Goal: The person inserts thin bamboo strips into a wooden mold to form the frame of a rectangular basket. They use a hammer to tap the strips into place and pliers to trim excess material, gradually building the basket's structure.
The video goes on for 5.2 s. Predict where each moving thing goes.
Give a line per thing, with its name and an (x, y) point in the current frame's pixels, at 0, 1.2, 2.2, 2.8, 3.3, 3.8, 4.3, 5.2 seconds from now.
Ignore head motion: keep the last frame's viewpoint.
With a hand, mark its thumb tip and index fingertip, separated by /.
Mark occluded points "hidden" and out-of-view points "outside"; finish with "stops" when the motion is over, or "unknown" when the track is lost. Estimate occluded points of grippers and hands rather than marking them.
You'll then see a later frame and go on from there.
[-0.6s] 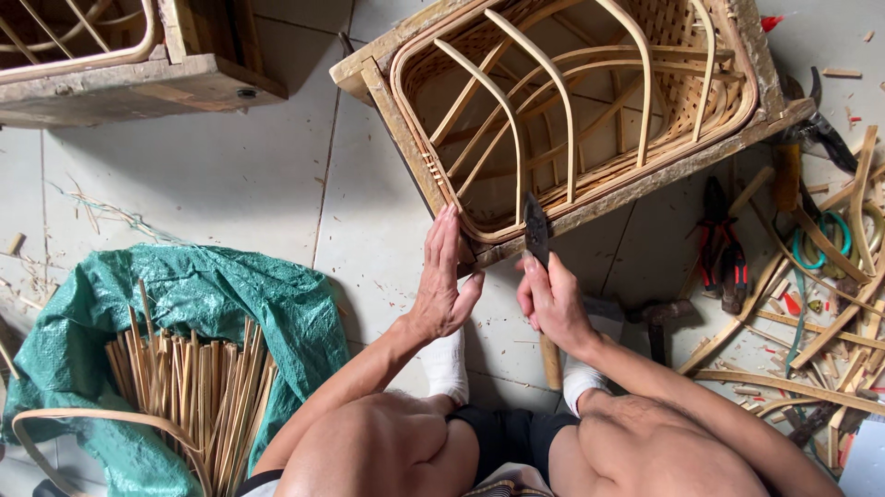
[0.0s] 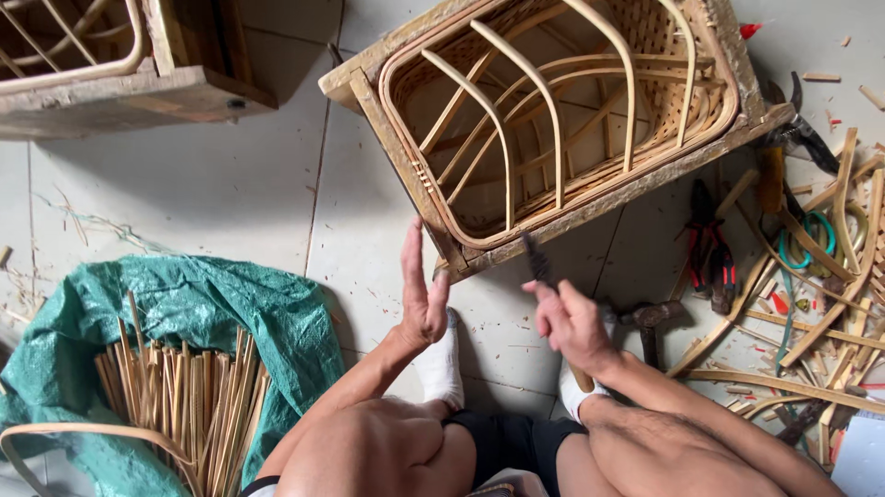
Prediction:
dark-bladed knife with wooden handle: (556, 309) (541, 292) (541, 332) (529, 323) (515, 329) (540, 300) (594, 286) (581, 297)
left hand: (443, 274)/(415, 228) (372, 254)/(351, 226) (338, 262)/(317, 238) (337, 264)/(315, 241) (331, 266)/(310, 243) (324, 268)/(304, 247) (327, 267)/(306, 247) (386, 259)/(357, 231)
right hand: (546, 298)/(528, 301) (524, 277)/(515, 294) (535, 302)/(528, 312) (511, 298)/(505, 311) (494, 303)/(489, 317) (518, 295)/(511, 285) (556, 289)/(565, 255) (548, 295)/(553, 260)

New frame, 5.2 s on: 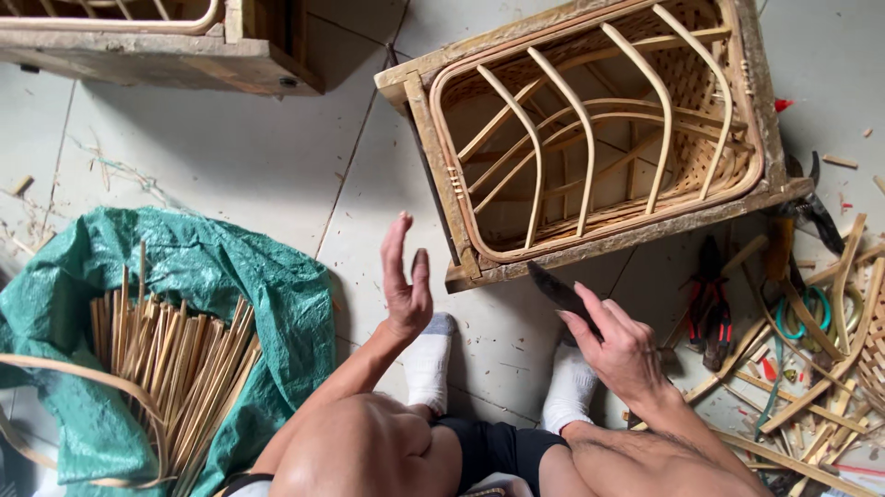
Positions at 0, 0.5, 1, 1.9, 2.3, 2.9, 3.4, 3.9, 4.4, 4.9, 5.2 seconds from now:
dark-bladed knife with wooden handle: (599, 323) (660, 301) (646, 286) (718, 250) (668, 344) (619, 341) (609, 334) (609, 334) (610, 329) (600, 337) (600, 323)
wooden mold holding a bamboo basket frame: (592, 135) (592, 135) (593, 128) (610, 129) (626, 144) (643, 130) stops
left hand: (419, 254)/(400, 222) (409, 183)/(385, 152) (429, 72)/(424, 68) (466, 253)/(493, 226) (513, 272)/(521, 231) (555, 281)/(567, 241) (555, 280)/(558, 246) stops
right hand: (567, 316)/(578, 285) (635, 285)/(652, 261) (645, 251)/(634, 255) (719, 227)/(702, 211) (670, 309)/(656, 309) (623, 307)/(604, 303) (617, 297)/(594, 299) (617, 296)/(592, 301) (617, 292)/(592, 303) (612, 288)/(586, 302) (611, 286)/(583, 300)

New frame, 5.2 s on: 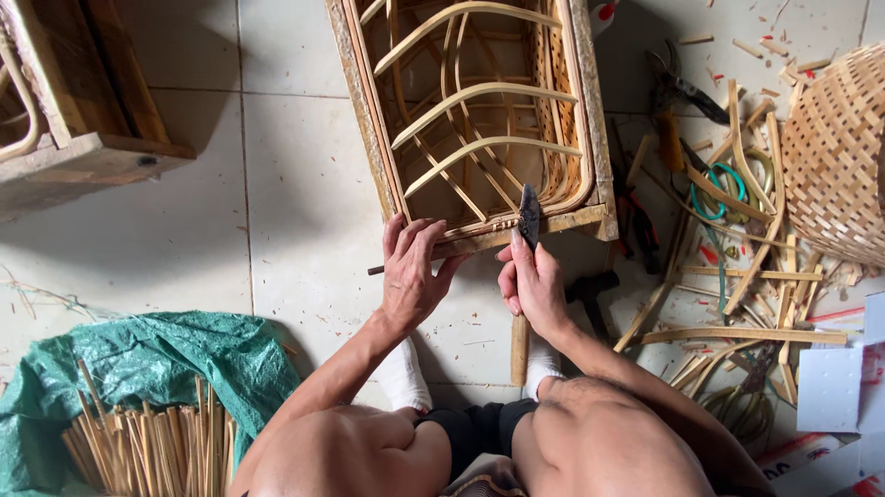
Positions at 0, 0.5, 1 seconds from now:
dark-bladed knife with wooden handle: (524, 283) (510, 327) (555, 289)
right hand: (519, 245)/(503, 267) (515, 258)/(496, 280) (554, 248)/(532, 258)

